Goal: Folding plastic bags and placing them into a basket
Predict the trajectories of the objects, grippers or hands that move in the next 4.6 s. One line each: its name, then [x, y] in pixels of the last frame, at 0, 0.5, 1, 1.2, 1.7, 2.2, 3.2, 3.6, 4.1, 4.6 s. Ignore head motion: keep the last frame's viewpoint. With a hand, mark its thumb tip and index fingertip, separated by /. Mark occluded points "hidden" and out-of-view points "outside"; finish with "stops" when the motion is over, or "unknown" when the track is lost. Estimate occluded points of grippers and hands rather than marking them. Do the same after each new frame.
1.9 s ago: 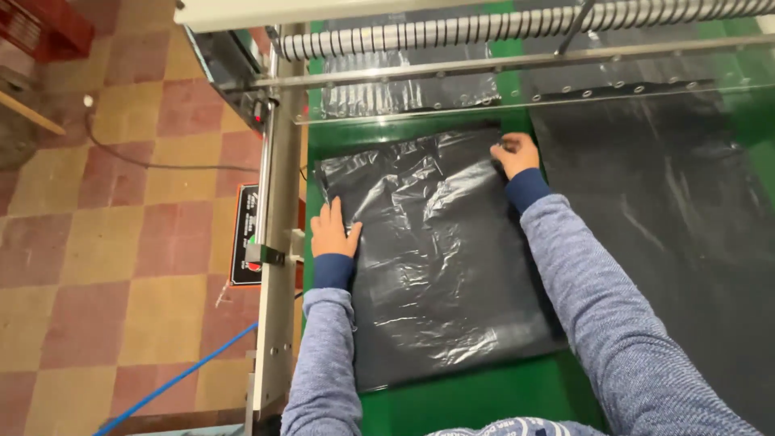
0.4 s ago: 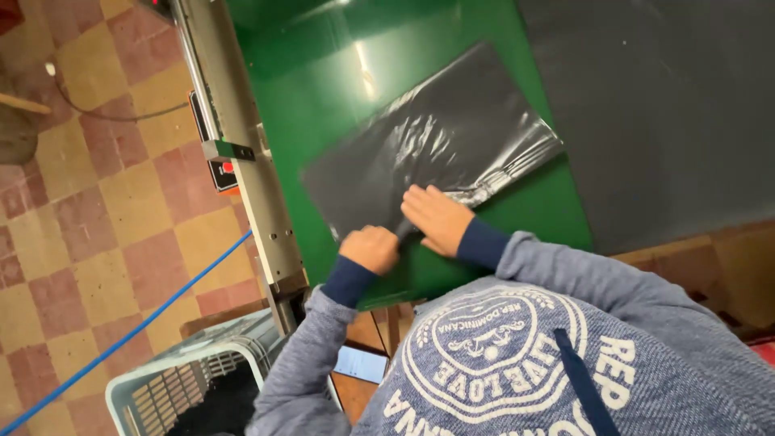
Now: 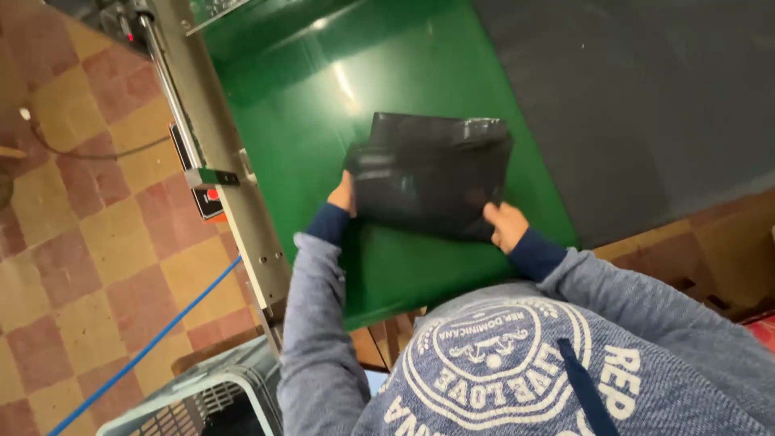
black plastic bag: [430, 176] [403, 156] [403, 156] [403, 156] [403, 156] [403, 156] [403, 156] [403, 156] [357, 186] [398, 231]
black plastic bag: [636, 109] [636, 109] [563, 66] [661, 91] outside outside [595, 46] [604, 66] [615, 76] [639, 153]
left hand: [360, 183]/[370, 192] [401, 218]/[390, 222] [514, 232]/[512, 228] [551, 253]/[546, 255] outside outside [526, 109]/[483, 92] [598, 158]/[579, 154] [341, 185]/[310, 189] [361, 216]/[349, 209]
right hand: [480, 209]/[479, 209] [635, 247]/[626, 233] [699, 164]/[701, 160] outside outside outside [748, 44]/[723, 41] [586, 177]/[573, 155] [673, 111]/[680, 119] [703, 166]/[724, 169]

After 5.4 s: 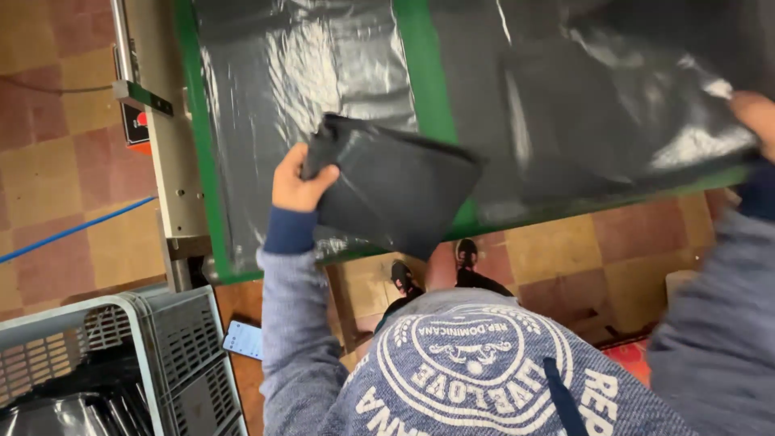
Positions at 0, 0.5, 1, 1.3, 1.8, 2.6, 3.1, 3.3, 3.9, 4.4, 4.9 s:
black plastic bag: [390, 184] [367, 195] [324, 210] [324, 210] [324, 210] hidden hidden hidden hidden hidden hidden
black plastic bag: [648, 91] [533, 108] [545, 120] [535, 133] [413, 182] [355, 263] outside outside outside outside hidden
black plastic bag: [303, 85] [303, 85] [303, 85] [303, 85] [303, 85] [303, 85] [303, 85] [303, 85] [303, 85] [379, 192] [408, 133]
left hand: [336, 168]/[324, 160] [334, 164]/[317, 161] [488, 130]/[462, 135] [475, 135]/[452, 132] [352, 170]/[330, 180] [356, 222]/[334, 213] unknown
right hand: [686, 56]/[706, 70] [579, 132]/[589, 121] [572, 149]/[577, 141] [576, 137]/[589, 129] [475, 201]/[477, 201] [423, 215]/[412, 167] [187, 404]/[181, 386] outside [423, 270]/[434, 257] [515, 313]/[521, 266] [516, 16]/[506, 10]

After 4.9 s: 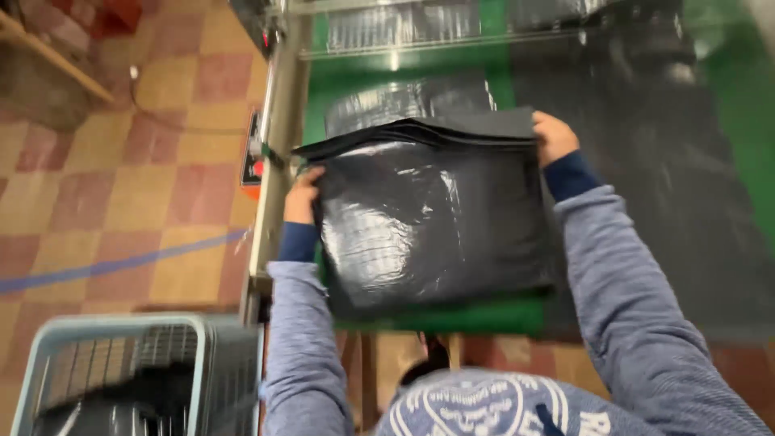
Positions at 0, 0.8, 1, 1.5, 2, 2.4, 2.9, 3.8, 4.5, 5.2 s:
black plastic bag: [430, 206] [429, 193] [422, 186] [427, 215] [432, 254] [452, 240] [351, 210] stops
black plastic bag: [654, 182] [654, 182] [654, 182] [654, 182] [654, 182] [654, 182] [654, 182] [584, 229] [627, 233] [578, 173]
left hand: [318, 185]/[322, 165] [354, 164]/[328, 140] [376, 162]/[377, 161] [314, 193]/[319, 181] [397, 350]/[392, 340] [389, 222]/[400, 239] [343, 231]/[325, 222] [267, 218]/[248, 214] [498, 333]/[498, 322] [489, 115]/[488, 109]
right hand: [539, 125]/[530, 118] [465, 75]/[483, 62] [466, 80]/[470, 76] [525, 250]/[522, 250] [397, 333]/[390, 314] [485, 271]/[477, 274] [563, 367]/[543, 371] [692, 355]/[701, 355] [765, 377]/outside [711, 103]/[703, 87]

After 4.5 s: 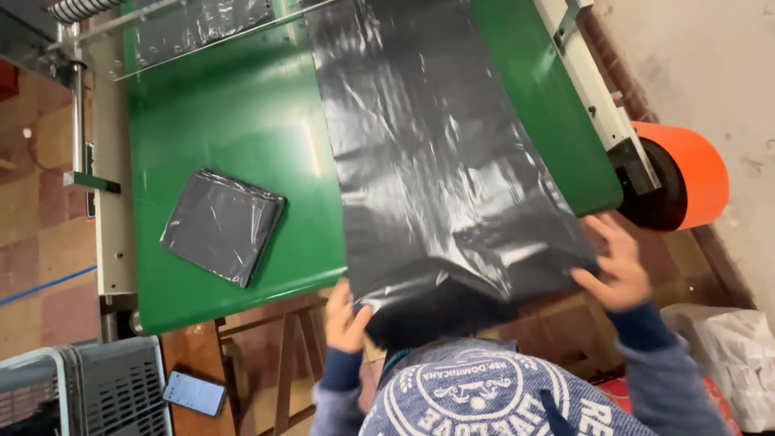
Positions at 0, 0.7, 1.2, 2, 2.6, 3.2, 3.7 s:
black plastic bag: [436, 176] [421, 131] [425, 83] [421, 123] [436, 131] [453, 155] [458, 173]
left hand: [367, 306]/[365, 296] [327, 104]/[326, 99] [354, 83]/[330, 55] [310, 119]/[334, 115] [426, 236]/[415, 238] [417, 150]/[399, 153] [410, 180]/[403, 172]
right hand: [571, 270]/[588, 268] [500, 53]/[492, 42] outside [510, 171]/[501, 168] [445, 227]/[427, 199] [507, 207]/[503, 201] [503, 189]/[510, 176]

